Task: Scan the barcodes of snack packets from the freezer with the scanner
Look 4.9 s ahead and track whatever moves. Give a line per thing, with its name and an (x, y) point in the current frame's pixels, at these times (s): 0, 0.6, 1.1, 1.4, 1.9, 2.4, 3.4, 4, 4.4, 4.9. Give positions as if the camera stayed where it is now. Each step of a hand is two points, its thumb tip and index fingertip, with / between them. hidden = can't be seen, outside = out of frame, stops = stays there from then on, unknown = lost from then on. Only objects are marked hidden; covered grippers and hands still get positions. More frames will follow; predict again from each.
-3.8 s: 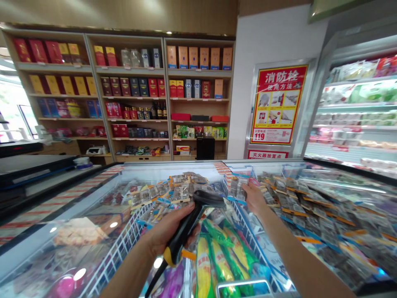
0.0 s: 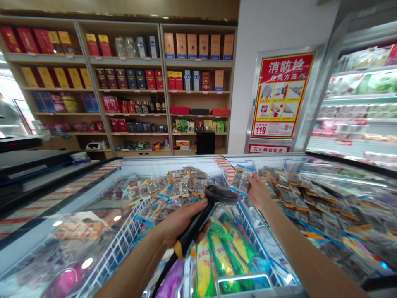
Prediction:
black and yellow barcode scanner: (200, 217) (207, 224) (203, 220) (202, 221) (199, 218) (195, 214) (197, 215) (208, 226) (205, 221) (200, 216)
left hand: (208, 200)/(209, 217) (212, 204)/(215, 223) (211, 202)/(211, 220) (211, 202)/(210, 220) (208, 200)/(207, 218) (204, 197)/(203, 214) (204, 198)/(204, 215) (214, 206)/(214, 223) (212, 203)/(211, 221) (208, 197)/(207, 216)

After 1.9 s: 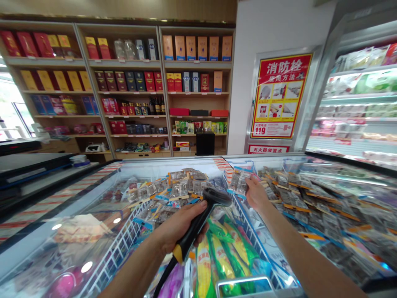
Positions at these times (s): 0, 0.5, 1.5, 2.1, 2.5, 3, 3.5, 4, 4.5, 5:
black and yellow barcode scanner: (198, 220) (194, 217) (196, 217) (207, 228) (204, 224) (199, 219) (167, 216) (120, 212) (163, 203) (190, 202)
left hand: (207, 202)/(207, 220) (203, 199)/(203, 216) (203, 200)/(203, 218) (213, 208)/(214, 225) (210, 205)/(210, 223) (206, 199)/(207, 218) (174, 196)/(177, 215) (125, 194)/(132, 212) (162, 185)/(171, 201) (189, 187)/(195, 200)
right hand: (244, 178)/(244, 175) (243, 178)/(244, 175) (242, 179)/(243, 176) (242, 178)/(242, 175) (243, 178)/(243, 175) (243, 178)/(243, 175) (266, 167)/(272, 164) (129, 271)/(132, 233) (175, 214)/(175, 210) unknown

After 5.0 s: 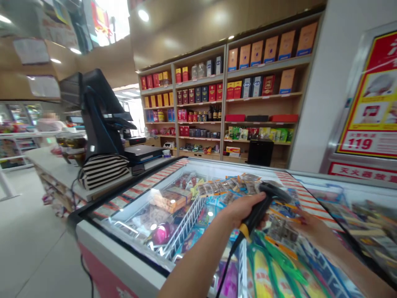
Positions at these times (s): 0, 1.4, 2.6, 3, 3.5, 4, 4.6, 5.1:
black and yellow barcode scanner: (260, 208) (279, 236) (276, 231) (278, 234) (278, 232) (278, 232) (278, 233) (282, 236)
left hand: (260, 193)/(266, 208) (289, 222)/(286, 238) (279, 209)/(292, 233) (279, 208)/(296, 234) (291, 220)/(286, 237) (291, 220)/(285, 236) (290, 221)/(284, 238) (295, 224)/(290, 241)

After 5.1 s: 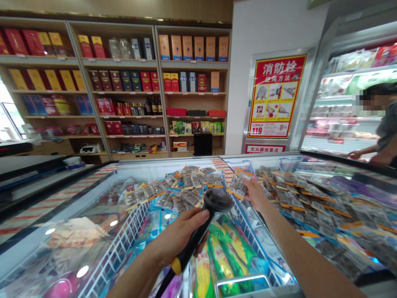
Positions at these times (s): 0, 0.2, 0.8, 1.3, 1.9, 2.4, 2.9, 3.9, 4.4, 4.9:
black and yellow barcode scanner: (200, 227) (201, 228) (182, 213) (171, 207) (171, 206) (171, 208) (179, 214) (191, 222) (191, 221) (182, 213)
orange-edged clear snack packet: (239, 184) (239, 184) (254, 176) hidden hidden hidden hidden hidden hidden hidden
orange-edged clear snack packet: hidden hidden hidden hidden hidden hidden hidden (233, 180) (234, 181) (245, 179)
left hand: (209, 211)/(209, 227) (211, 212)/(210, 227) (191, 195)/(191, 212) (177, 190)/(180, 208) (176, 189)/(178, 207) (177, 190)/(180, 208) (187, 196)/(188, 214) (199, 203)/(200, 221) (195, 200)/(203, 216) (188, 194)/(191, 210)
right hand: (242, 180)/(241, 178) (242, 181)/(240, 178) (257, 172)/(257, 167) (226, 174)/(227, 174) (241, 180)/(242, 182) (229, 173)/(231, 176) unknown

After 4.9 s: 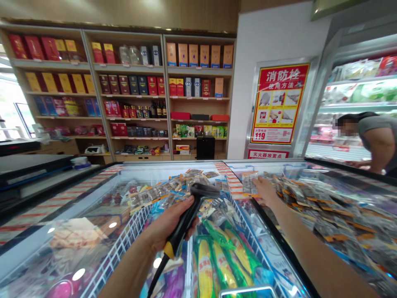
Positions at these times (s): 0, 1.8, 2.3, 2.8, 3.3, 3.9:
black and yellow barcode scanner: (188, 215) (184, 214) (198, 227) (199, 228) (202, 232) (198, 226)
blue-edged clear snack packet: hidden (223, 193) (242, 185) stops
left hand: (194, 197)/(197, 213) (190, 196)/(192, 213) (208, 210)/(206, 228) (208, 209)/(207, 228) (208, 208)/(213, 227) (206, 206)/(206, 226)
right hand: (251, 178)/(249, 179) (220, 186)/(224, 186) (247, 180)/(252, 181) stops

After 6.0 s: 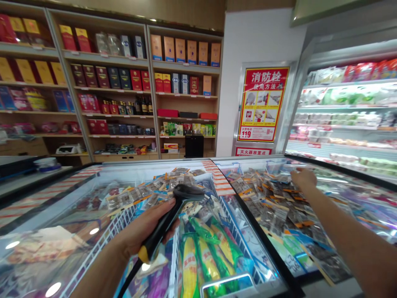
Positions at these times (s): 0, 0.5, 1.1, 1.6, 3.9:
black and yellow barcode scanner: (167, 219) (152, 209) (152, 213) (174, 226) (157, 207)
orange-edged clear snack packet: hidden hidden (207, 189) (221, 182) hidden
left hand: (177, 201)/(176, 218) (160, 193)/(163, 206) (162, 194)/(164, 213) (184, 206)/(183, 227) (162, 192)/(167, 208)

